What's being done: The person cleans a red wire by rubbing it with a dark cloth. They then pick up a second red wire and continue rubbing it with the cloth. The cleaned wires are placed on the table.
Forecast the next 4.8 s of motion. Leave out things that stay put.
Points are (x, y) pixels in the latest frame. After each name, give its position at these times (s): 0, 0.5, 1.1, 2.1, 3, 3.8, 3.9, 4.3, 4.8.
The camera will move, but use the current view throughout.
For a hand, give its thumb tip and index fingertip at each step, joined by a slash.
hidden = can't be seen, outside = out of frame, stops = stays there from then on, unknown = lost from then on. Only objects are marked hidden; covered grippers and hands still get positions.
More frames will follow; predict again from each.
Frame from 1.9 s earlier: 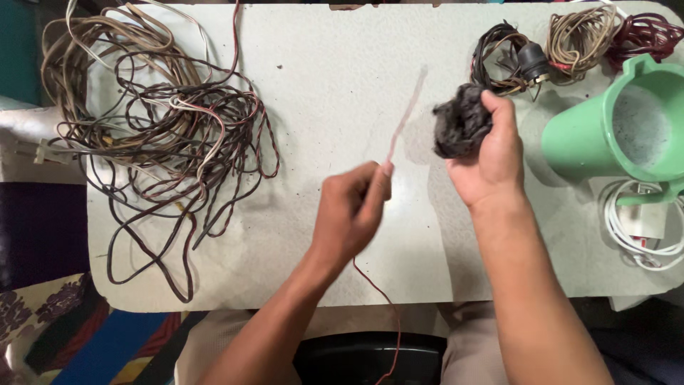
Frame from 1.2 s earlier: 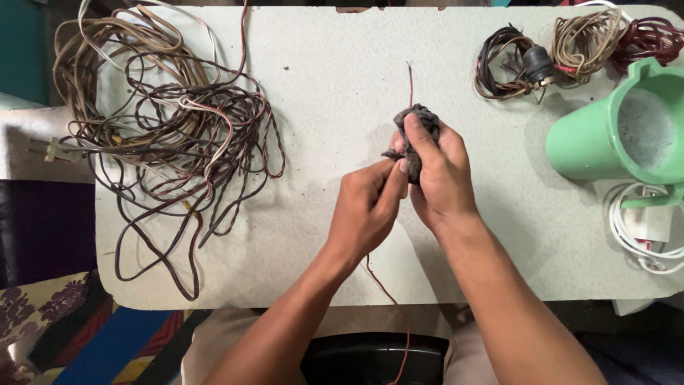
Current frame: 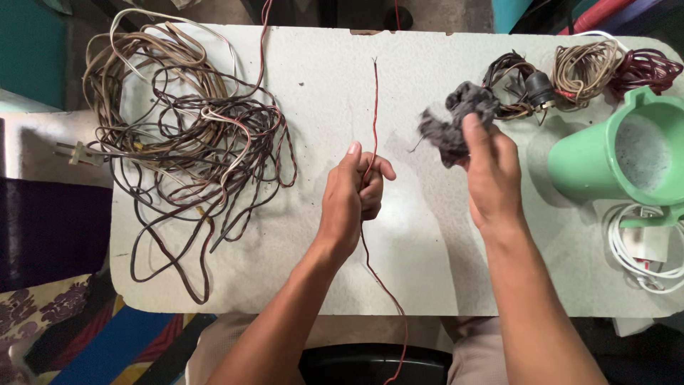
dark gray cloth: (457, 121) (415, 160) (401, 163) (424, 169) (413, 163) (409, 178) stops
thin red wire: (367, 257) (366, 260) (369, 259) (387, 278) (343, 216) (319, 166) (325, 153) (401, 160) (388, 162)
left hand: (354, 145)/(387, 180) (388, 161)/(394, 189) (391, 169)/(385, 199) (414, 192)/(403, 228) (307, 122)/(329, 150) (156, 110)/(173, 58) (148, 105)/(164, 61) (372, 156)/(392, 184) (394, 175)/(403, 183)
right hand: (472, 120)/(457, 120) (432, 138)/(409, 139) (439, 142)/(397, 136) (442, 122)/(424, 146) (390, 166)/(413, 135) (458, 179)/(451, 173) (471, 160)/(476, 158) (473, 119)/(473, 99) (447, 128)/(449, 113)

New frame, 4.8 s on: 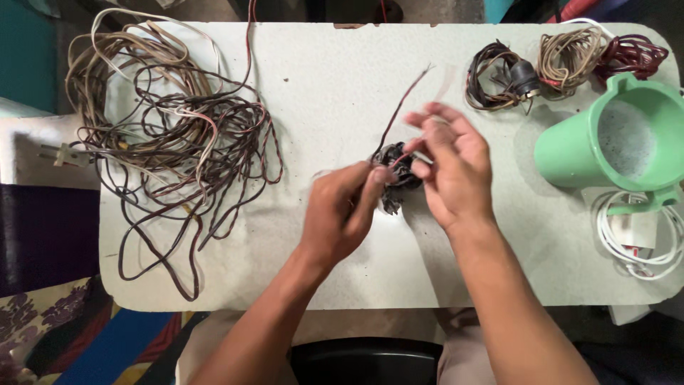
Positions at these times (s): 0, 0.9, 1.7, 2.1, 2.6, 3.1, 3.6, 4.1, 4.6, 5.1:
dark gray cloth: (395, 174) (395, 174) (380, 162) (375, 174) (389, 165) (401, 153) (385, 187) (419, 158) (385, 163) (396, 157)
thin red wire: (376, 158) (345, 159) (303, 210) (306, 210) (310, 211) (310, 212) (311, 203) (384, 164) (416, 124) (383, 164)
left hand: (381, 171)/(391, 179) (352, 149)/(363, 154) (363, 193)/(363, 201) (366, 192)/(363, 201) (365, 193)/(364, 201) (365, 195)/(365, 201) (369, 180)/(366, 179) (370, 184)/(374, 177) stops
right hand: (435, 123)/(437, 107) (382, 182)/(401, 143) (382, 165)/(367, 147) (379, 181)/(365, 159) (391, 174)/(381, 155) (402, 156)/(394, 140) (393, 182)/(380, 162) (423, 146)/(411, 130) (394, 167)/(383, 144) (403, 164)/(395, 145)

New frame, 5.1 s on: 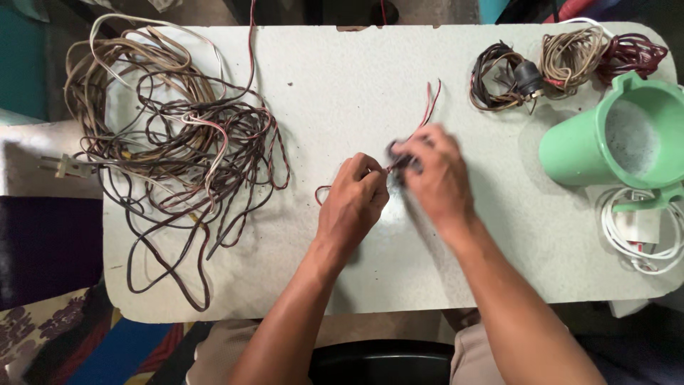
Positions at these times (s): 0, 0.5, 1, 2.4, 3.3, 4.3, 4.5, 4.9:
dark gray cloth: (403, 160) (436, 128) (419, 140) (367, 203) (385, 173) (384, 184) (392, 182) (395, 192)
thin red wire: (389, 168) (393, 163) (392, 161) (401, 156) (376, 155) (363, 199) (367, 200) (359, 184)
left hand: (381, 186)/(379, 185) (382, 184)/(378, 185) (385, 180)/(383, 180) (350, 206)/(351, 202) (353, 202)/(352, 211) (353, 200)/(356, 207) (353, 197)/(351, 207) (362, 199)/(362, 208)
right hand: (408, 167)/(400, 148) (432, 136)/(429, 116) (423, 146)/(415, 122) (369, 209)/(368, 186) (390, 176)/(384, 159) (387, 189)/(382, 172) (396, 185)/(391, 169) (397, 190)/(386, 172)

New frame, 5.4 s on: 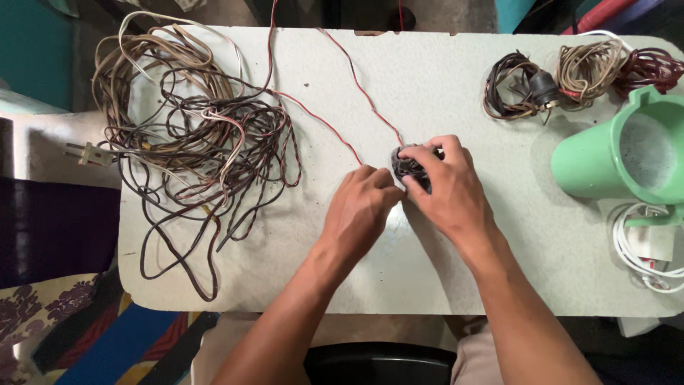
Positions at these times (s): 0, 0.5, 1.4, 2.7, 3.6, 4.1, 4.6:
dark gray cloth: (410, 167) (420, 166) (492, 155) (428, 168) (440, 163) (386, 156) (404, 168)
thin red wire: (379, 174) (390, 159) (437, 177) (407, 140) (401, 196) (380, 150) (383, 147)
left hand: (392, 199)/(402, 196) (433, 248)/(445, 225) (401, 194)/(406, 159) (390, 195)/(388, 159) (384, 201)/(389, 144) (369, 192)/(356, 136) (368, 189)/(365, 137)
right hand: (408, 180)/(406, 152) (417, 181)/(418, 150) (474, 147)/(492, 126) (416, 173)/(427, 156) (421, 164)/(425, 141) (390, 158)/(379, 139) (400, 177)/(395, 155)

